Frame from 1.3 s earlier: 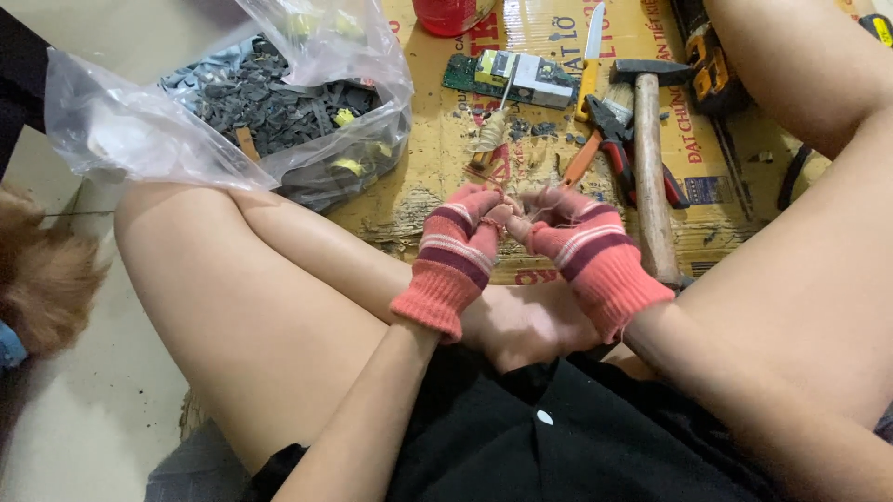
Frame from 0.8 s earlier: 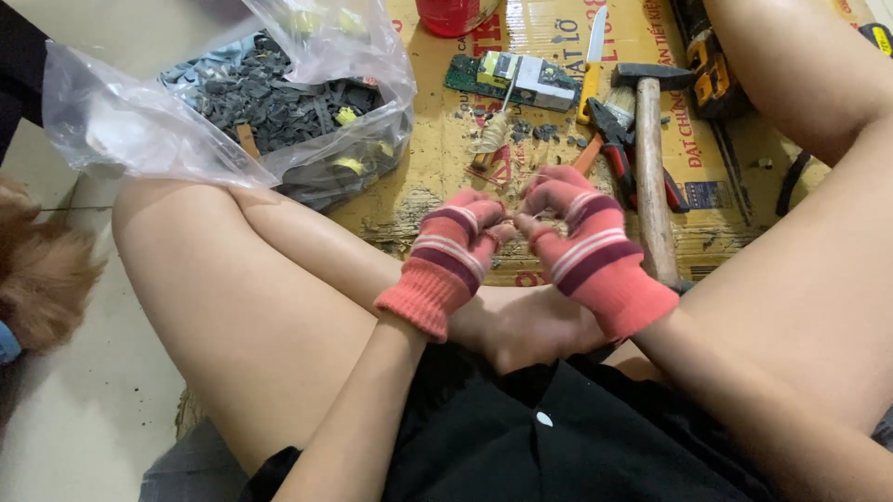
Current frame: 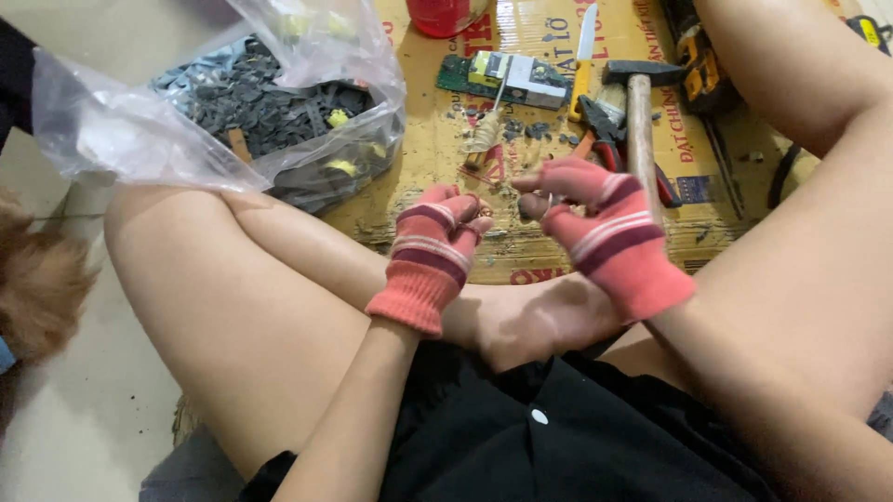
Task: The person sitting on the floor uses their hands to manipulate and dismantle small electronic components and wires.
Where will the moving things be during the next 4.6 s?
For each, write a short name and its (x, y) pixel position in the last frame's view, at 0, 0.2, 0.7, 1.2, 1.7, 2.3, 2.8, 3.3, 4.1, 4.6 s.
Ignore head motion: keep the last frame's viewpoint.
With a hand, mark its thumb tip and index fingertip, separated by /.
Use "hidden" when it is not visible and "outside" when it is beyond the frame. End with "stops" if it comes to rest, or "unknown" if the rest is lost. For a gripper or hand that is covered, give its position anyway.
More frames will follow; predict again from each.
thin copper wire coil: (486, 212) (488, 206) (498, 205) (502, 210) (490, 232) (499, 223) (475, 225) (485, 204) (496, 205) (495, 204)
left hand: (488, 220)/(482, 211) (490, 214)/(485, 208) (503, 211)/(502, 201) (508, 219)/(504, 214) (500, 244)/(501, 239) (500, 239)/(506, 235) (486, 236)/(479, 234) (489, 212)/(481, 205) (498, 216)/(497, 204) (489, 204)/(495, 203)
right hand: (529, 210)/(514, 203) (512, 212)/(519, 217) (518, 210)/(516, 212) (513, 213)/(512, 202) (504, 223)/(505, 222) (508, 237)/(506, 239) (535, 184)/(535, 178) (521, 224)/(518, 236) (509, 204)/(509, 218) (500, 216)/(535, 229)

